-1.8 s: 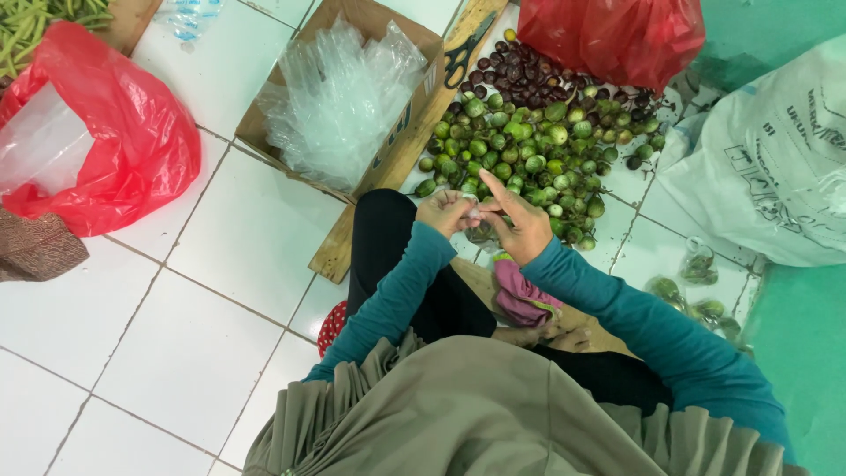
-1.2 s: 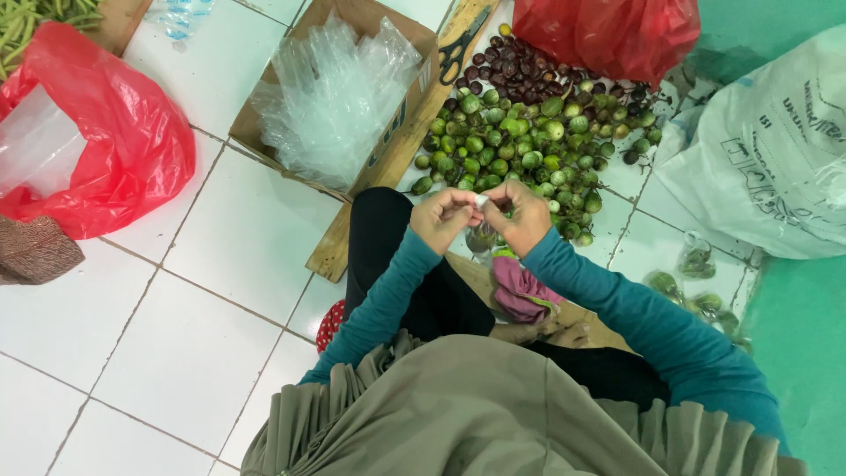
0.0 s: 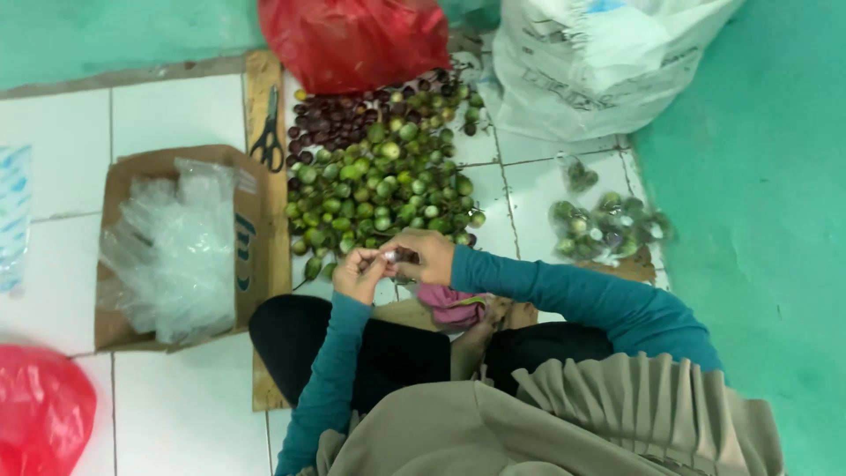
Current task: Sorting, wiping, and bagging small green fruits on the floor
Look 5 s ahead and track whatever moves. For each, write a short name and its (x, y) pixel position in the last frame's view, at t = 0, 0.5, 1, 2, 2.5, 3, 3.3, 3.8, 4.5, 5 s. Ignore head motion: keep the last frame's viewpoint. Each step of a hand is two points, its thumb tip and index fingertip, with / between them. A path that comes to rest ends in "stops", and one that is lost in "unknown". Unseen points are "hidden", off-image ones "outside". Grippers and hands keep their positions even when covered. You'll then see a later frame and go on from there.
small knotted plastic bag of fruits: (400, 266) (537, 215) (615, 235) (546, 250) hidden hidden hidden hidden hidden hidden
pink patterned cloth: (452, 305) (452, 305) (452, 305) (412, 298) (406, 279) (433, 265) (431, 271) (472, 277) (452, 288) (450, 298)
small clear plastic bag: hidden hidden hidden hidden hidden hidden (261, 268) (301, 272) stops
large green round fruit: hidden hidden hidden hidden hidden hidden hidden hidden (406, 232) (421, 273)
left hand: (389, 256)/(386, 253) (522, 213)/(519, 208) (575, 244)/(584, 231) (328, 315)/(327, 304) (248, 260)/(216, 247) (210, 276)/(202, 265) (319, 312)/(316, 301) (394, 219)/(388, 205) (412, 242)/(395, 221) (427, 290)/(418, 256)
right hand: (391, 263)/(382, 248) (531, 206)/(530, 199) (622, 232)/(621, 224) (415, 284)/(412, 272) (402, 251)/(392, 248) (433, 235)/(427, 232) (428, 240)/(426, 231) (488, 259)/(488, 255) (472, 272)/(487, 282) (485, 268)/(478, 292)

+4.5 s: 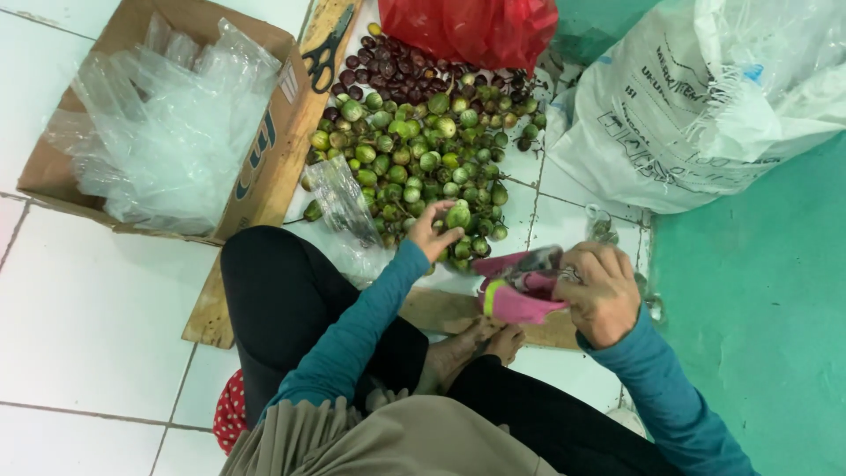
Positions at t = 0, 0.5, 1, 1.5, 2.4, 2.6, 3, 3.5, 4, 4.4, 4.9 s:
pink patterned cloth: (525, 287) (518, 295) (479, 283) (506, 226) (487, 274) (504, 276) (499, 287) (492, 250) (502, 248) (506, 269) (514, 290)
large green round fruit: (457, 216) (484, 260) (469, 256) (483, 248) (468, 271) (495, 268) (471, 272) (476, 265) (471, 261) (468, 259) (493, 279)
left hand: (460, 227)/(451, 201) (484, 280)/(486, 242) (464, 272)/(479, 238) (495, 266)/(480, 232) (487, 274)/(473, 262) (501, 282)/(497, 248) (486, 287)/(483, 239) (470, 267)/(465, 230) (469, 265)/(473, 255) (483, 270)/(475, 225) (482, 271)/(479, 239)
right hand: (553, 279)/(556, 295) (590, 278)/(573, 299) (517, 287)/(518, 227) (509, 254)/(520, 247) (481, 253)/(477, 243) (523, 229)/(519, 226) (490, 256)/(489, 258) (487, 276)/(483, 244) (478, 280)/(479, 259) (488, 272)/(480, 237) (519, 254)/(523, 253)

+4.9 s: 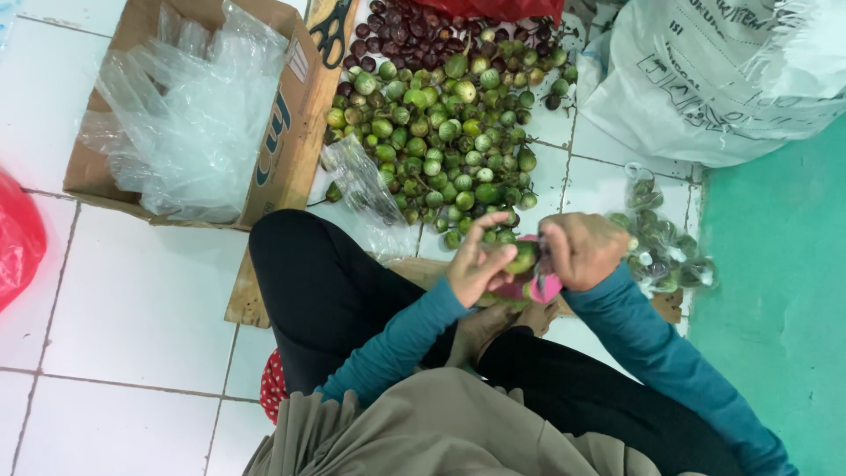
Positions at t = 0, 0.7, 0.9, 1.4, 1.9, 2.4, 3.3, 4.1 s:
pink patterned cloth: (539, 272) (558, 270) (577, 225) (528, 240) (461, 224) (499, 182) (473, 268) (509, 262)
large green round fruit: (520, 258) (510, 271) (500, 236) (518, 250) (485, 242) (475, 235) (458, 224) (486, 226)
left hand: (507, 251)/(503, 217) (500, 253)/(522, 251) (489, 236)/(497, 215) (516, 258)/(513, 227) (503, 248)/(489, 222) (476, 246)/(444, 206) (463, 234)/(428, 205) (344, 153)/(322, 151)
right hand: (547, 230)/(552, 228) (586, 208)/(582, 213) (617, 218)/(594, 199) (549, 190)/(533, 173) (498, 199)/(503, 167) (449, 235)/(441, 208) (474, 242)/(469, 216) (521, 242)/(521, 237)

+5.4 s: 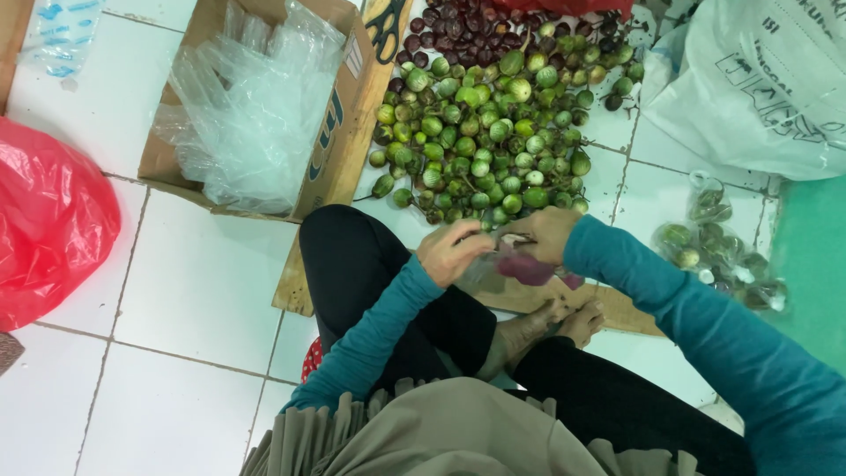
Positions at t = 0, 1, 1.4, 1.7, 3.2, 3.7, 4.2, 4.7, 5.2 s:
pink patterned cloth: (529, 263) (583, 226) (570, 219) (560, 191) (510, 188) (521, 223) (464, 229) (497, 180) (514, 247)
small clear plastic bag: (485, 259) (399, 149) (397, 176) stops
pale striped green round fruit: hidden hidden hidden (479, 192) (496, 188) (473, 200) (481, 203) (490, 206) (497, 209)
left hand: (486, 247)/(493, 243) (415, 185)/(425, 175) (431, 196)/(430, 173) (474, 185)/(481, 192) (500, 202)/(479, 166) (488, 206)/(421, 160) (515, 224)/(464, 170) (499, 214)/(467, 156) (504, 224)/(486, 191)
right hand: (514, 251)/(502, 235) (613, 216)/(600, 181) (598, 202)/(600, 189) (582, 177)/(582, 171) (544, 141)/(517, 157) (518, 145)/(527, 138) (490, 194)/(484, 173) (497, 198)/(496, 160) (516, 173)/(511, 173)

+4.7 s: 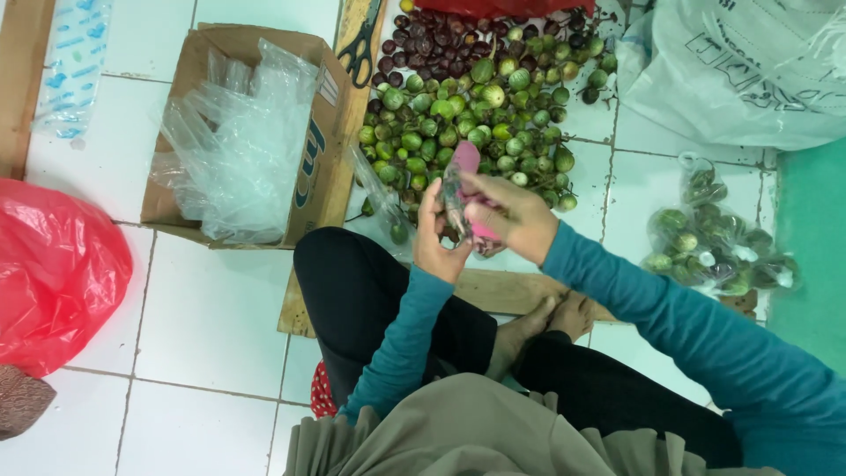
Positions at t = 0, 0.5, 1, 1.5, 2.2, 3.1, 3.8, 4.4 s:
pink patterned cloth: (465, 196) (494, 258) (439, 221) (498, 172) (480, 219) (512, 273) (524, 270) (498, 243)
small clear plastic bag: (379, 198) (379, 198) (379, 198) (379, 198) (379, 198) (379, 198) (379, 201) (434, 221)
pale striped green round fruit: (465, 221) (473, 222) hidden hidden hidden (475, 240) (488, 251) (463, 214)
left hand: (475, 227)/(436, 176) (483, 235)/(462, 206) (483, 242)/(463, 216) (484, 224)/(457, 190) (481, 242)/(459, 200) (481, 246)/(447, 197) (363, 163)/(360, 158) (439, 231)/(444, 235)
right hand: (467, 213)/(463, 177) (486, 186)/(483, 186) (457, 212)/(463, 198) (475, 214)/(466, 186) (471, 231)/(468, 209) (491, 232)/(494, 225) (505, 238)/(508, 237) (479, 206)/(482, 202)

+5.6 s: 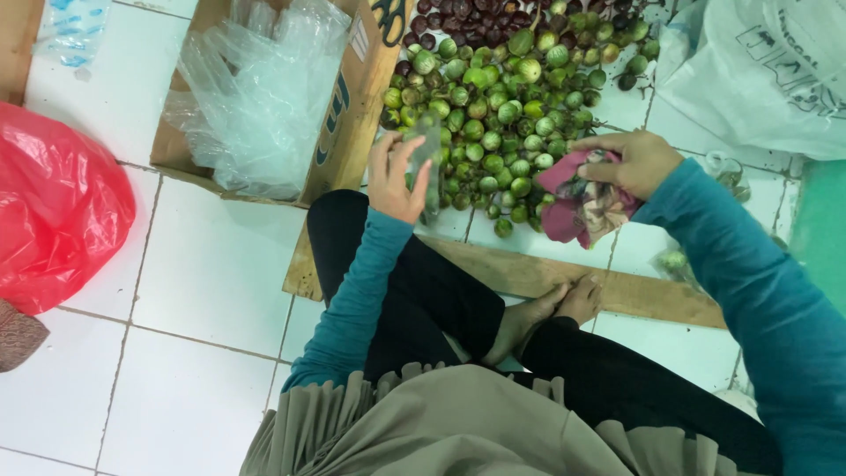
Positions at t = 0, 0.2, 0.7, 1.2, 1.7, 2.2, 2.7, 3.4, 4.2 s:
pink patterned cloth: (584, 198) (595, 191) (576, 191) (466, 196) (519, 172) (546, 197) (503, 218) (522, 225) (559, 275)
small clear plastic bag: (424, 161) (396, 165) stops
small green round fruit: (504, 227) (504, 227) (503, 222) (504, 218) (506, 213) (509, 206) hidden hidden (521, 229)
left hand: (424, 158)/(422, 139) (494, 211)/(504, 203) (506, 229)/(502, 211) (498, 212)/(500, 216) (491, 199)/(500, 209) (497, 199)/(512, 204) (510, 215)/(516, 216) (505, 212)/(516, 213) (505, 219)/(521, 228)
right hand: (579, 172)/(572, 146) (588, 172)/(588, 137) (587, 164)/(597, 156) (493, 217)/(502, 201) (498, 227)/(488, 189) (547, 163)/(549, 158) (515, 197)/(523, 192) (523, 182)/(531, 184) (542, 223)/(550, 217)

